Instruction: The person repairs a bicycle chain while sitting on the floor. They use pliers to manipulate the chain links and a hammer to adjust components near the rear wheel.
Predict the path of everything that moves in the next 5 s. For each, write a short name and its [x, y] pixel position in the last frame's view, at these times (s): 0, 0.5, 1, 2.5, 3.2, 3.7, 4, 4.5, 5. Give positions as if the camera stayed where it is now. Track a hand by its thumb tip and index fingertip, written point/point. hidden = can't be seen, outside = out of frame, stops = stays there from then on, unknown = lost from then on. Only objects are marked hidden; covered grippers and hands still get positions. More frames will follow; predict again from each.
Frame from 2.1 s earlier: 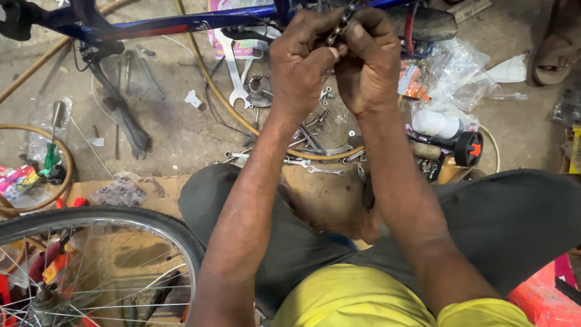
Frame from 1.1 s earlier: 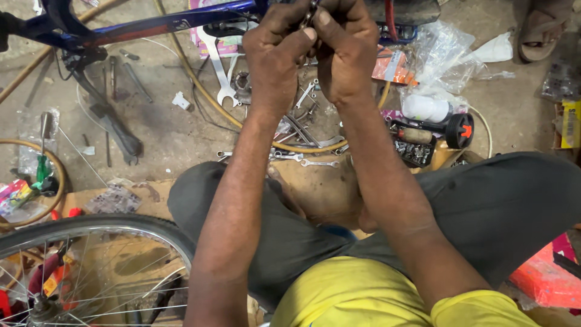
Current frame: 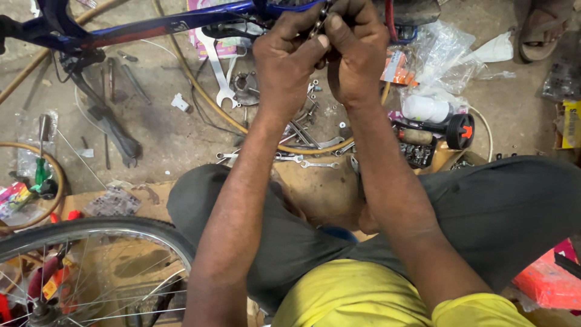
bicycle chain: [320, 22] [322, 14] [315, 1] hidden hidden [307, 18] [303, 14] [289, 31] [293, 15]
left hand: [325, 37]/[323, 7] [324, 28]/[323, 9] [314, 12]/outside [302, 55]/[296, 33] [285, 20]/[282, 6] [297, 29]/[289, 10] [293, 26]/[289, 16] [297, 26]/[290, 19] [290, 26]/[285, 19]
right hand: [336, 17]/[335, 15] [337, 14]/[334, 18] [330, 17]/[320, 7] unknown

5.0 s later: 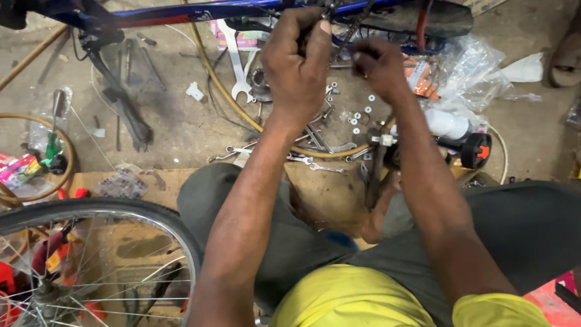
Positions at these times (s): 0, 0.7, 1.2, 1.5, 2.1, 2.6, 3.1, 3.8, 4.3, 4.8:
bicycle chain: [327, 13] [330, 33] [331, 34] [332, 33] [336, 25] [339, 22] [328, 33] [329, 37] [339, 21] [341, 20]
left hand: [322, 24]/[318, 16] [290, 11]/[333, 17] [298, 14]/[340, 20] [299, 18]/[339, 18] [333, 44]/[336, 22] [335, 42]/[338, 21] [304, 31]/[330, 22] [306, 36]/[327, 28] [314, 40]/[328, 30] [325, 42]/[328, 33]
right hand: [358, 57]/[355, 53] [355, 28]/[354, 19] [348, 24]/[352, 15] [343, 27]/[348, 21] [344, 25]/[352, 20] [347, 23]/[356, 14] [336, 34]/[347, 18] [343, 32]/[340, 22] [350, 35]/[339, 24] [346, 39]/[339, 29]

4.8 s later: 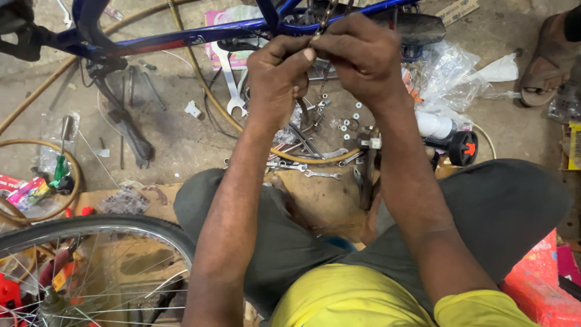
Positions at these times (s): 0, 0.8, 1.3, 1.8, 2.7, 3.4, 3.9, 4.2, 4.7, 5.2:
bicycle chain: [320, 32] [321, 31] [319, 28] [304, 36] [304, 37] [306, 39] [306, 40] [302, 37] [299, 39] [296, 40]
left hand: [308, 53]/[310, 44] [308, 53]/[313, 44] [306, 52]/[310, 41] [302, 57]/[303, 35] [287, 59]/[297, 40] [293, 58]/[293, 49] [292, 59]/[293, 48] [289, 57]/[291, 48] [279, 60]/[284, 47] [295, 47]/[286, 37]
right hand: [325, 48]/[316, 39] [324, 50]/[318, 41] [324, 50]/[310, 37] [327, 37]/[308, 33] [325, 48]/[319, 40] [314, 41]/[313, 35] [315, 39]/[313, 33] [310, 42]/[310, 36] [307, 48]/[303, 38] [312, 58]/[299, 38]

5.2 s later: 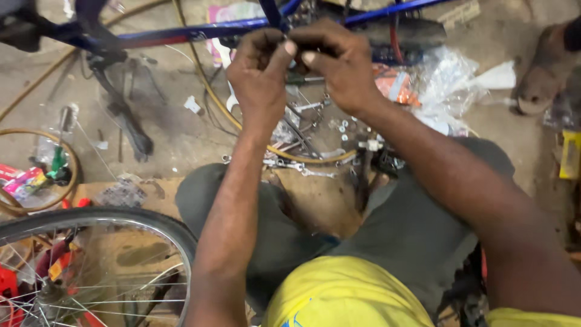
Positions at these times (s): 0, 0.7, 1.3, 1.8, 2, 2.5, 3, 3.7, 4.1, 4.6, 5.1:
bicycle chain: [290, 38] [287, 22] [284, 6] [300, 5] [306, 15] [310, 13] [311, 16] [315, 17] [320, 16] [325, 20] [294, 9]
metal pliers: [352, 166] [355, 160] [320, 150] [331, 98] [338, 70] [338, 58] [339, 58] [342, 56] [340, 60] [343, 59] [348, 49]
left hand: [289, 45]/[280, 34] [272, 22]/[270, 32] [275, 21]/[271, 3] [291, 28]/[288, 6] [296, 34]/[294, 13] [300, 39]/[299, 20] [302, 38]/[301, 20] [309, 42]/[308, 23] [308, 43]/[309, 28] [313, 45]/[313, 28] [245, 33]/[265, 14]
right hand: [306, 57]/[294, 37] [355, 156]/[358, 157] [325, 137]/[325, 138] [341, 154]/[332, 144] [357, 140]/[337, 114] [371, 121]/[349, 77] [365, 113]/[351, 99] [374, 100]/[355, 91] [366, 112]/[347, 83] [368, 109]/[356, 92] [379, 100]/[340, 80]

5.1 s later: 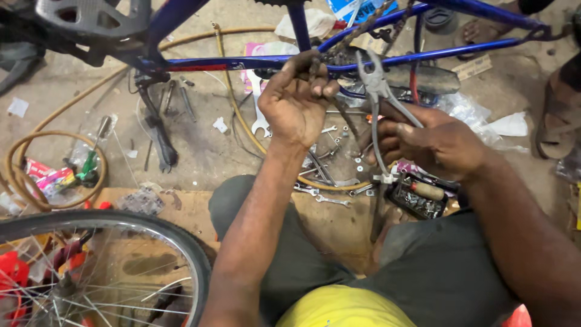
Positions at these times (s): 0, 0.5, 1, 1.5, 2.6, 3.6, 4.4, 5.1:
bicycle chain: [332, 53] [332, 46] [326, 49] [323, 32] [340, 46] [337, 56] [331, 61] [333, 65]
metal pliers: [376, 87] [364, 82] [357, 91] [366, 53] [341, 90] [340, 97] [343, 98] [342, 107]
left hand: [290, 69]/[308, 55] [287, 73]/[303, 55] [301, 76]/[307, 55] [319, 71]/[314, 62] [324, 79]/[323, 80] [328, 83]/[322, 87] [321, 86]/[317, 75] [317, 87]/[319, 78]
right hand: [402, 131]/[367, 113] [386, 129]/[362, 112] [380, 141]/[360, 121] [377, 94]/[357, 84] [350, 122]/[346, 86] [345, 123]/[342, 88] [354, 130]/[340, 125] [370, 133]/[352, 133]

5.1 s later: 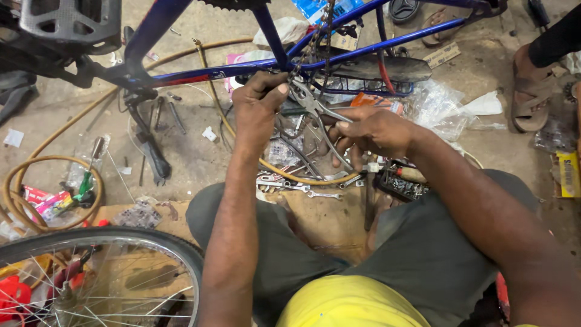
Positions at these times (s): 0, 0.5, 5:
bicycle chain: [299, 65] [285, 66] [347, 25]
metal pliers: [311, 104] [307, 109] [318, 132]
left hand: [286, 88]/[287, 79] [266, 78]/[275, 72] unknown
right hand: [340, 126]/[325, 129] [325, 139]/[318, 135] [490, 12]/outside

